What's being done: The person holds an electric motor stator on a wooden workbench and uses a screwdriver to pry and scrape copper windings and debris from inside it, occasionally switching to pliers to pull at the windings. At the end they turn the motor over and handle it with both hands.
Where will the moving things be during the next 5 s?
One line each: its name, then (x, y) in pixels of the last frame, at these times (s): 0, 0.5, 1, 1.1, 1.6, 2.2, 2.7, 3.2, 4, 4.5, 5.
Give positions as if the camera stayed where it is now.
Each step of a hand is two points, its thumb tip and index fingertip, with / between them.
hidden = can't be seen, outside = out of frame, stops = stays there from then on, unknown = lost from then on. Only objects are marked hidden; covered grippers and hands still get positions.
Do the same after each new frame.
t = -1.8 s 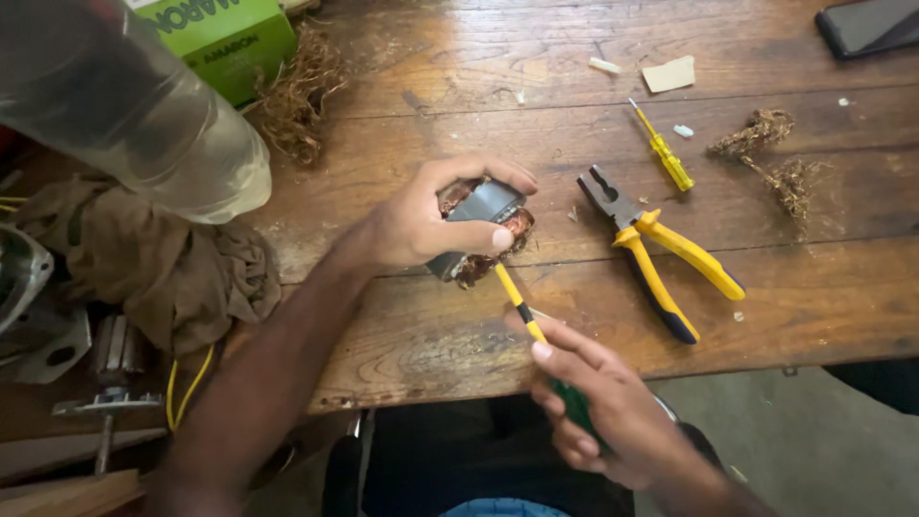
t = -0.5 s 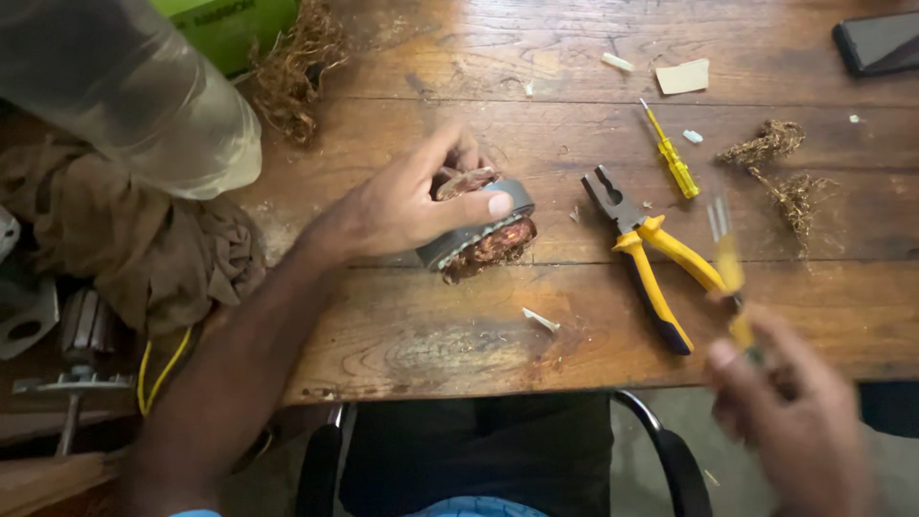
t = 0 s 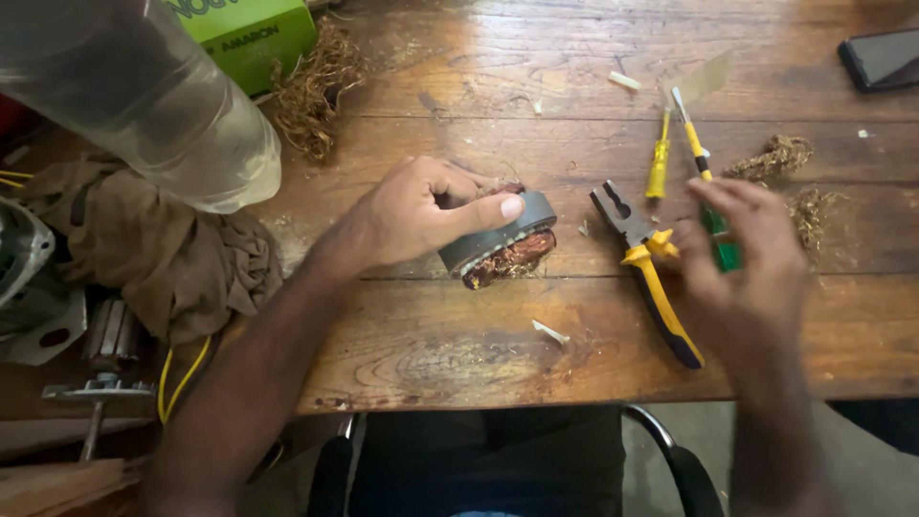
motor stator with copper windings: (498, 236) (502, 235) (486, 220) (486, 212) (488, 211) (500, 195) (497, 197) (494, 187) (499, 197) stops
left hand: (517, 212)/(507, 225) (510, 202)/(517, 235) (500, 186)/(512, 211) (499, 171)/(515, 195) (511, 177)/(506, 206) (526, 180)/(509, 197) (520, 186)/(502, 209) (488, 155)/(497, 190) (520, 180)/(513, 199) (523, 178)/(502, 190) (523, 177)/(512, 196)
right hand: (678, 233)/(691, 188) (531, 255)/(548, 161) (529, 204)/(514, 117) (533, 197)/(513, 113) (504, 237)/(511, 111) (512, 217)/(528, 107) (526, 212)/(527, 112) (569, 188)/(625, 67) (511, 226)/(510, 123) stops

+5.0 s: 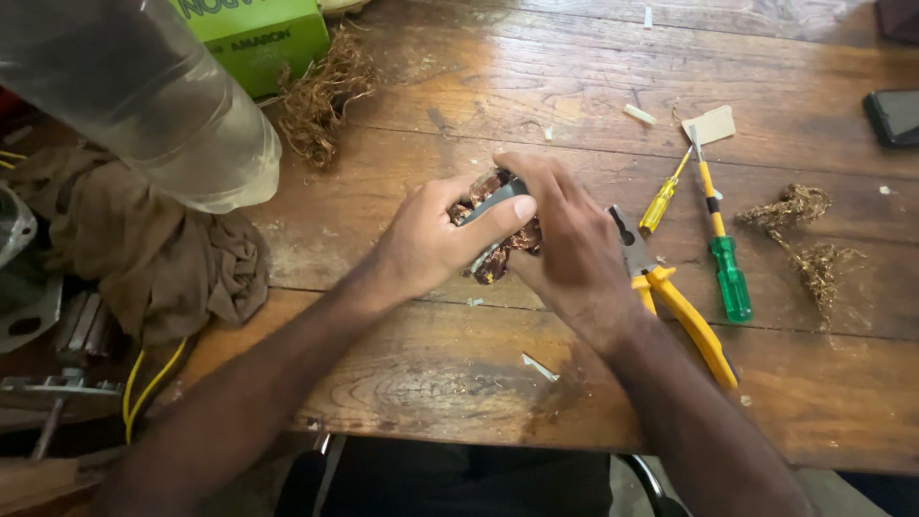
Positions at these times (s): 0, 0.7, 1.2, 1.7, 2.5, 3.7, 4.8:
yellow-handled pliers: (659, 290) (659, 290) (659, 290) (659, 290) (578, 352) (549, 306) (665, 324)
left hand: (520, 208)/(509, 225) (525, 214)/(510, 235) (516, 197)/(519, 219) (513, 205)/(513, 213) (499, 202)/(503, 171) (499, 212)/(503, 176) (477, 181)/(494, 178)
right hand: (506, 250)/(507, 155) (517, 231)/(517, 162) (516, 251)/(525, 147) (639, 332)/(695, 327) (611, 416)/(613, 366) (544, 377)/(533, 371) (648, 386)/(674, 347)

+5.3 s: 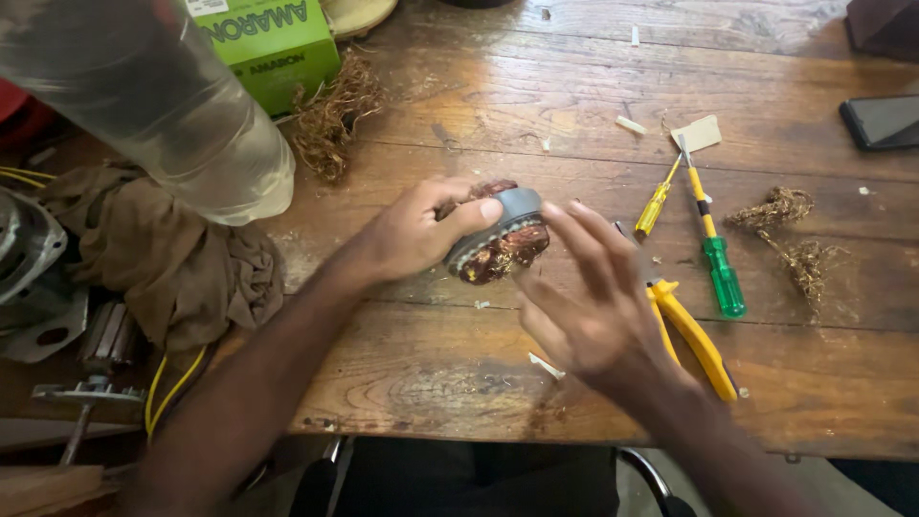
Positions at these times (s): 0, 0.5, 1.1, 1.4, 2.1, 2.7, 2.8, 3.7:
motor stator with copper windings: (497, 233) (498, 235) (500, 233) (495, 235) (482, 239) (505, 208) (501, 198) (533, 209)
left hand: (495, 212)/(502, 216) (498, 211)/(510, 232) (496, 221)/(490, 211) (500, 219)/(500, 224) (488, 225)/(481, 245) (501, 188)/(498, 231) (480, 168)/(507, 219) (518, 251)/(502, 155)
right hand: (529, 313)/(526, 284) (502, 275)/(512, 248) (497, 259)/(555, 186) (495, 258)/(526, 172) (476, 275)/(514, 180) (542, 226)/(541, 147) (552, 212)/(544, 159) (529, 217)/(549, 153)

